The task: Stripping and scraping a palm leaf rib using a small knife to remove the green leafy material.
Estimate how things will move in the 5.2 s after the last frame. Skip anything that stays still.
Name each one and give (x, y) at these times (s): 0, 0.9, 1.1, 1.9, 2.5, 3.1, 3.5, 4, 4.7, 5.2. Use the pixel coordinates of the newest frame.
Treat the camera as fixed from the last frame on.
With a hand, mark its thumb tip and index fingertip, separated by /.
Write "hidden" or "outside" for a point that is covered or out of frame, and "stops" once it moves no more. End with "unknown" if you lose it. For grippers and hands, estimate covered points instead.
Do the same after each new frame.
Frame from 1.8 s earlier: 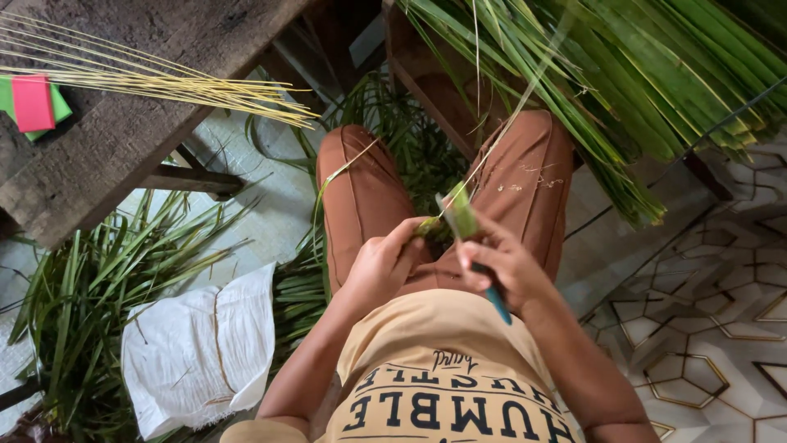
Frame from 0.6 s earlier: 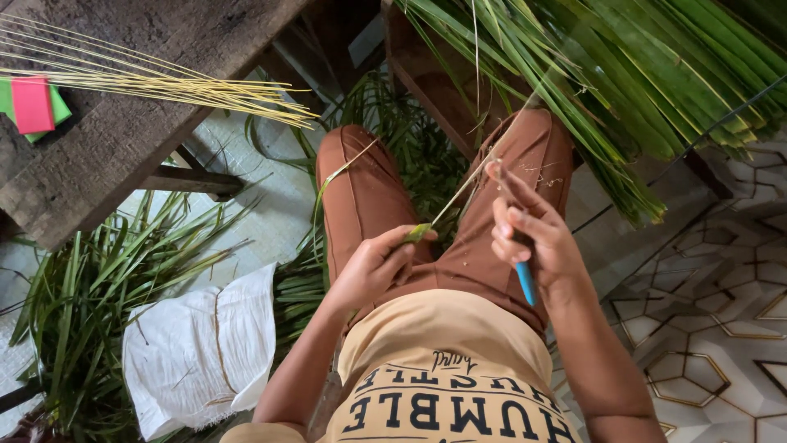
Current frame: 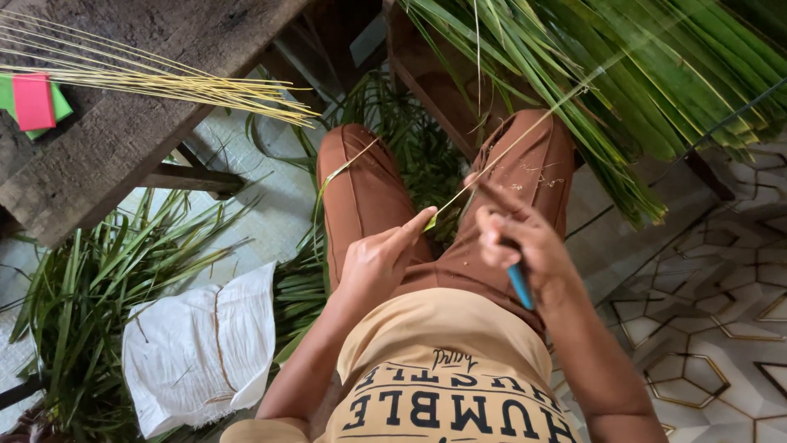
small knife with blue handle: (508, 252) (474, 251) (458, 256) (473, 255) (495, 222) (472, 241) (501, 217) (473, 249) (468, 252) (498, 229)
long thin palm leaf rib: (513, 144) (499, 131) (516, 141) (509, 151) (509, 136) (485, 140) (501, 136) (486, 145) (489, 140) (500, 139)
left hand: (411, 241)/(430, 216) (417, 226)/(423, 225) (437, 227)/(441, 224) (441, 232)/(458, 236) (431, 228)/(439, 212) (434, 216)/(445, 208) (421, 226)/(442, 227) (430, 219)/(443, 231) (430, 226)/(439, 224) (429, 237)/(440, 239)
right hand: (490, 221)/(475, 179) (465, 238)/(461, 185) (449, 247)/(446, 204) (466, 246)/(457, 210) (491, 206)/(488, 166) (463, 228)/(457, 191) (493, 203)/(487, 157) (467, 240)/(458, 195) (458, 241)/(448, 197) (489, 210)/(480, 169)

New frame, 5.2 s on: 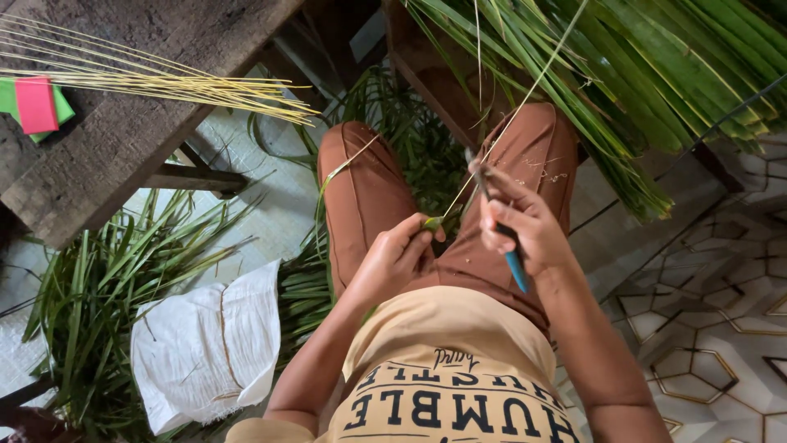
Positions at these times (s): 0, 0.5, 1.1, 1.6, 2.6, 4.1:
small knife with blue handle: (499, 226) (475, 252) (472, 253) (472, 258) (503, 247) (466, 260)
long thin palm leaf rib: (500, 135) (504, 131) (506, 132) (495, 130) (516, 132) (481, 139)
left hand: (430, 235)/(441, 237) (428, 231)/(441, 206) (426, 233)/(441, 209) (424, 233)/(441, 214) (424, 232)/(436, 212) (427, 228)/(439, 238)
right hand: (490, 207)/(481, 165) (467, 237)/(454, 197) (461, 241)/(451, 198) (463, 243)/(450, 204) (488, 222)/(480, 175) (456, 249)/(441, 207)

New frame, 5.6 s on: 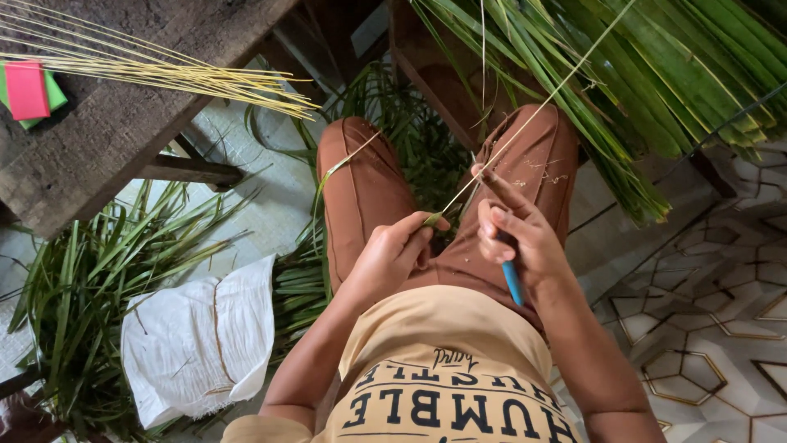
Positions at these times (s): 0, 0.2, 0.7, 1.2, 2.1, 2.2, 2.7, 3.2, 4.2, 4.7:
small knife with blue handle: (502, 241) (476, 257) (472, 250) (480, 255) (470, 254) (473, 253) (489, 229) (480, 236) (467, 243) (495, 215)
long thin palm leaf rib: (514, 135) (503, 137) (508, 134) (506, 129) (507, 144) (507, 142) (506, 128) (503, 124) (478, 131) (498, 132)
left hand: (429, 234)/(443, 230) (431, 227)/(442, 239) (440, 229)/(443, 204) (430, 217)/(438, 217) (441, 216)/(444, 236) (443, 222)/(455, 238) (436, 229)/(451, 201) (420, 224)/(438, 198) (427, 206)/(439, 218) (427, 229)/(435, 242)
right hand: (492, 214)/(478, 168) (469, 246)/(454, 201) (464, 237)/(455, 194) (469, 236)/(465, 187) (461, 248)/(451, 209) (465, 247)/(457, 207) (478, 215)/(475, 173) (472, 223)/(467, 173) (457, 235)/(449, 187) (489, 203)/(484, 159)

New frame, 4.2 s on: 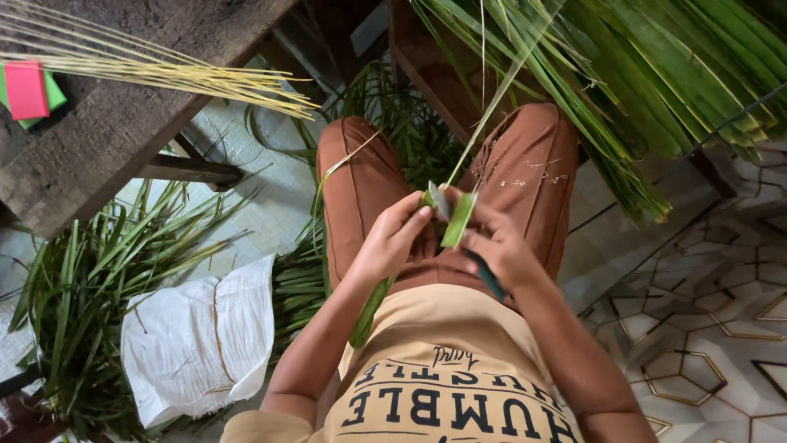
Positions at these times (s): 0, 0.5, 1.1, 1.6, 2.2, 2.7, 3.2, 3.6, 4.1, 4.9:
small knife with blue handle: (467, 244) (496, 216) (483, 243) (489, 248) (509, 227) (484, 246) (474, 252) (517, 229) (494, 256) (508, 232)
long thin palm leaf rib: (478, 132) (499, 132) (510, 125) (511, 127) (526, 127) (528, 134) (502, 133) (521, 142) stops
left hand: (427, 207)/(439, 218) (427, 230)/(436, 243) (424, 227)/(431, 213) (415, 227)/(424, 211) (419, 233)/(426, 216) (406, 224)/(426, 205) (425, 228)/(432, 228) (422, 236)/(430, 249) (423, 234)/(435, 250) (425, 242)/(426, 245)
right hand: (457, 236)/(449, 188) (490, 203)/(484, 160) (471, 230)/(458, 189) (475, 232)/(466, 194) (497, 207)/(485, 172) (472, 231)/(458, 206) (467, 248)/(454, 212) (509, 208)/(497, 174) (479, 238)/(461, 202) (498, 213)/(485, 175)

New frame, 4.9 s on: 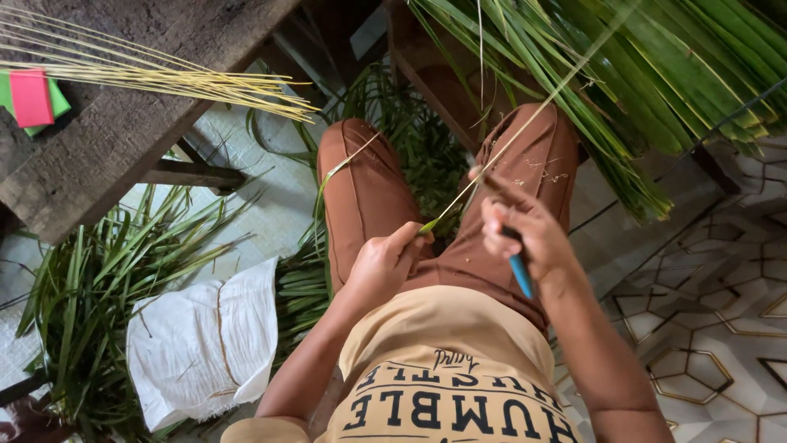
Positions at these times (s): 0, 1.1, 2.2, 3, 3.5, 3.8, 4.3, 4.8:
small knife with blue handle: (505, 231) (480, 250) (480, 252) (487, 239) (462, 254) (463, 255) (466, 259) (473, 246)
long thin palm leaf rib: (515, 137) (503, 134) (513, 139) (522, 141) (514, 133) (527, 137) (501, 149) (503, 139)
left hand: (424, 242)/(425, 245) (427, 238)/(436, 230) (428, 240)/(441, 233) (426, 233)/(430, 230) (440, 224)/(444, 227) (442, 221)/(447, 231) (438, 221)/(437, 241) (440, 229)/(445, 223)
right hand: (495, 212)/(482, 174) (470, 232)/(460, 193) (470, 238)/(460, 197) (479, 223)/(470, 185) (451, 246)/(449, 205) (449, 247)/(442, 209) (451, 250)/(441, 207) (459, 237)/(456, 197)

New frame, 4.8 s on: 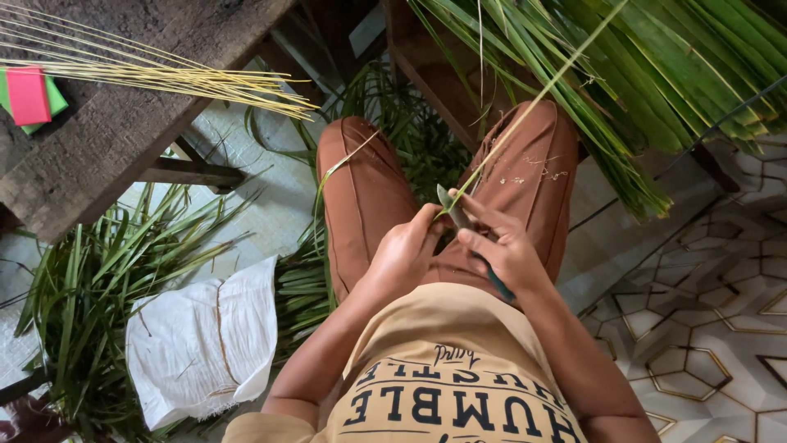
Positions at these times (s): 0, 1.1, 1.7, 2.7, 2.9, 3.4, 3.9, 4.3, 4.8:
small knife with blue handle: (475, 244) (478, 239) (473, 243) (511, 220) (467, 244) (490, 225) (467, 247) (498, 220) (482, 236)
long thin palm leaf rib: (505, 137) (488, 136) (471, 134) (477, 133) (489, 126) (499, 125) (495, 121) (507, 125) (494, 135)
left hand: (441, 227)/(447, 221) (440, 214)/(448, 219) (429, 213)/(444, 218) (423, 225)/(432, 227) (432, 220)/(434, 200) (417, 228)/(432, 204) (418, 225)/(433, 197) (416, 232)/(434, 210) (429, 230)/(433, 242)
right hand: (460, 234)/(458, 194) (470, 229)/(463, 186) (465, 233)/(458, 182) (498, 194)/(490, 143) (454, 231)/(448, 190) (475, 203)/(466, 181) (455, 231)/(443, 191) (487, 202)/(477, 157) (473, 221)/(460, 179)

